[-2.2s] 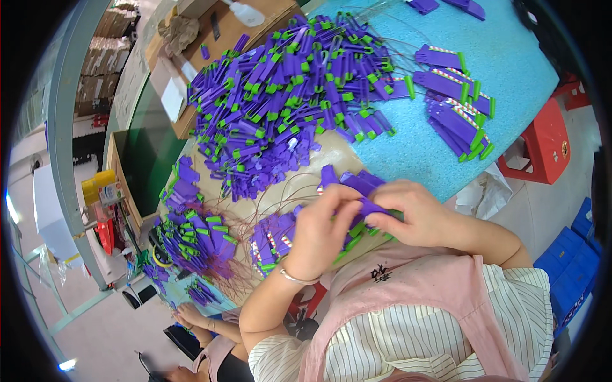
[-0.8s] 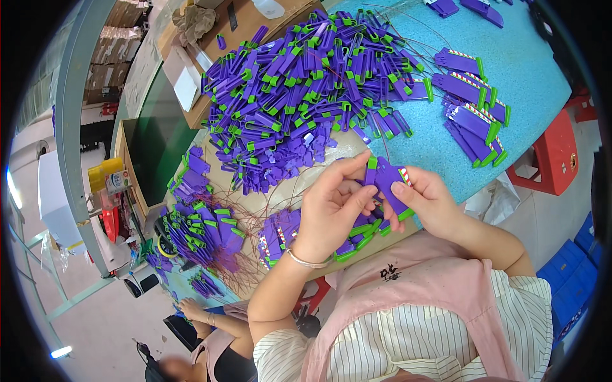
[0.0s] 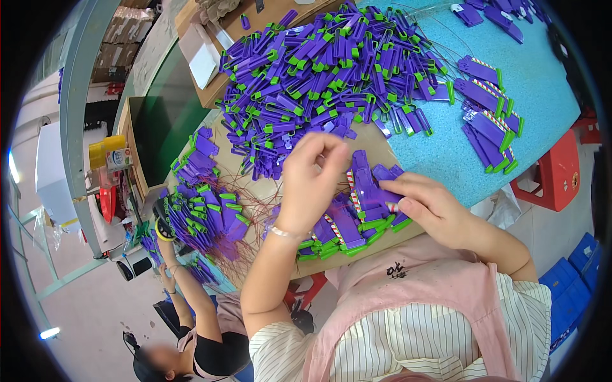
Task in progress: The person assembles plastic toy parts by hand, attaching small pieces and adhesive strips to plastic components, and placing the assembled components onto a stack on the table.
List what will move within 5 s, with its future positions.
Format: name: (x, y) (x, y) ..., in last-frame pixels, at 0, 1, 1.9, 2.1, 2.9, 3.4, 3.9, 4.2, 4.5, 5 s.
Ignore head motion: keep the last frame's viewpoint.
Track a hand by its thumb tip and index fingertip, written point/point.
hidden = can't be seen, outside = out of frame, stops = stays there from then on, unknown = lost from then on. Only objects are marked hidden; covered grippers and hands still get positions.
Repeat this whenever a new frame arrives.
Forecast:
purple toy wing with green tip and striped edge: (388, 198) (406, 194) (412, 187) (399, 182) (371, 193) (371, 193) (371, 193) (371, 193) hidden hidden
purple toy wing with green tip and striped edge: (489, 129) (489, 129) (489, 129) (488, 129) (414, 182) (408, 195) (397, 195) (407, 215) (408, 195) (410, 196)
narrow purple clip with green end: hidden hidden hidden hidden (383, 160) (396, 196) hidden hidden hidden hidden
left hand: (346, 150)/(340, 159) (393, 204)/(398, 175) (393, 164)/(394, 157) (382, 149)/(384, 142) (371, 164)/(366, 161) (395, 206)/(399, 185) (338, 159)/(346, 169) (344, 138)/(349, 127) (372, 182)/(381, 171) (401, 190)/(393, 179)
right hand: (397, 210)/(383, 185) (399, 208)/(398, 198) (451, 173)/(452, 160) (482, 139)/(488, 121) (419, 177)/(407, 194) (405, 210)/(400, 210) (399, 210)/(384, 181) (402, 224)/(403, 211) (396, 204)/(394, 201) (399, 204)/(407, 201)

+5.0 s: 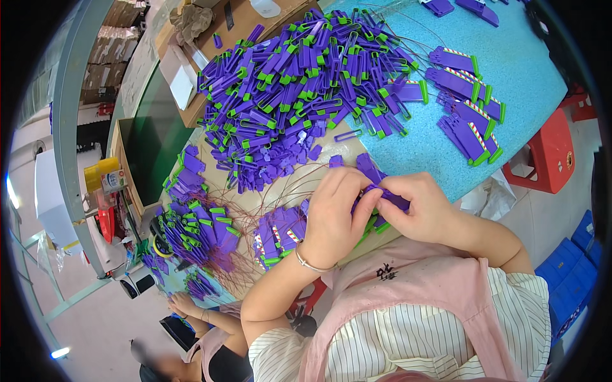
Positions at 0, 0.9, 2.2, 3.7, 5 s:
purple toy wing with green tip and striped edge: (388, 197) (372, 191) hidden hidden hidden
purple toy wing with green tip and striped edge: (467, 138) (444, 156) (368, 203) (383, 206) hidden
purple toy wing with green tip and striped edge: hidden hidden (460, 138) (460, 138) (392, 183)
left hand: (378, 191)/(368, 181) (356, 149)/(353, 130) (312, 176)/(332, 198) (352, 197)/(352, 193) (372, 179)/(357, 150)
right hand: (378, 205)/(387, 202) (438, 165)/(438, 141) (379, 220)/(357, 169) (385, 213)/(390, 202) (395, 178)/(381, 194)

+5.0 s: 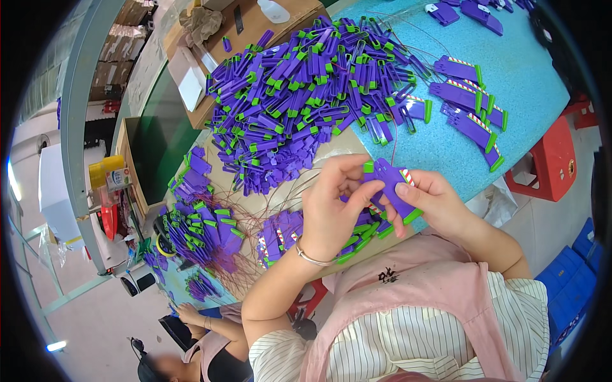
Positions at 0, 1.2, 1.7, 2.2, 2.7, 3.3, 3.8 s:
purple toy wing with green tip and striped edge: (396, 189) (390, 228) (391, 200) (389, 208) (379, 191) (379, 191) hidden
purple toy wing with green tip and striped edge: (471, 128) (471, 128) (471, 128) (471, 128) (447, 125) (420, 122) (393, 180)
narrow purple clip with green end: hidden hidden hidden hidden hidden (379, 125) (370, 160)
left hand: (376, 185)/(362, 156) (311, 171)/(301, 162) (366, 209)/(369, 200) (370, 209)/(367, 202) (341, 182)/(341, 176) (375, 133)/(377, 116) (373, 182)/(369, 151)
right hand: (398, 184)/(385, 200) (383, 239)/(383, 225) (384, 210)/(378, 207) (378, 218)/(390, 215) (426, 115)/(429, 102) (420, 135)/(423, 122) (391, 183)/(386, 192)

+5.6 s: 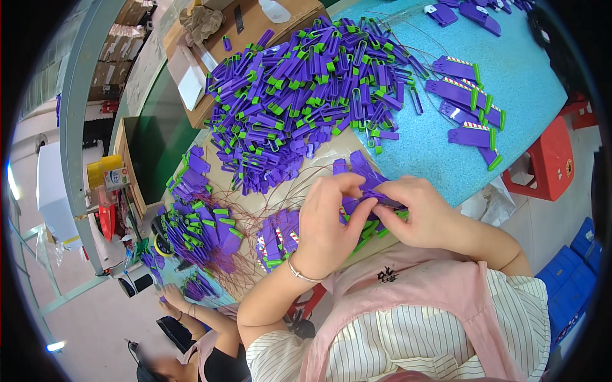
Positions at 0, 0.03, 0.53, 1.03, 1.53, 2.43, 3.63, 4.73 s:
purple toy wing with green tip and striped edge: (472, 136) (472, 136) (472, 136) (459, 142) (395, 180) (386, 195) (389, 191) (377, 183)
left hand: (371, 198)/(365, 189) (371, 198)/(364, 189) (362, 185)/(359, 182) (381, 145)/(384, 137) (362, 167)/(337, 124) (375, 194)/(371, 199) (374, 197)/(363, 191) (339, 132)/(333, 125)
right hand: (379, 212)/(377, 202) (379, 211)/(380, 202) (418, 187)/(420, 173) (460, 151)/(459, 138) (397, 173)/(385, 182) (376, 217)/(356, 169) (383, 202)/(384, 196) (454, 95)/(453, 79)

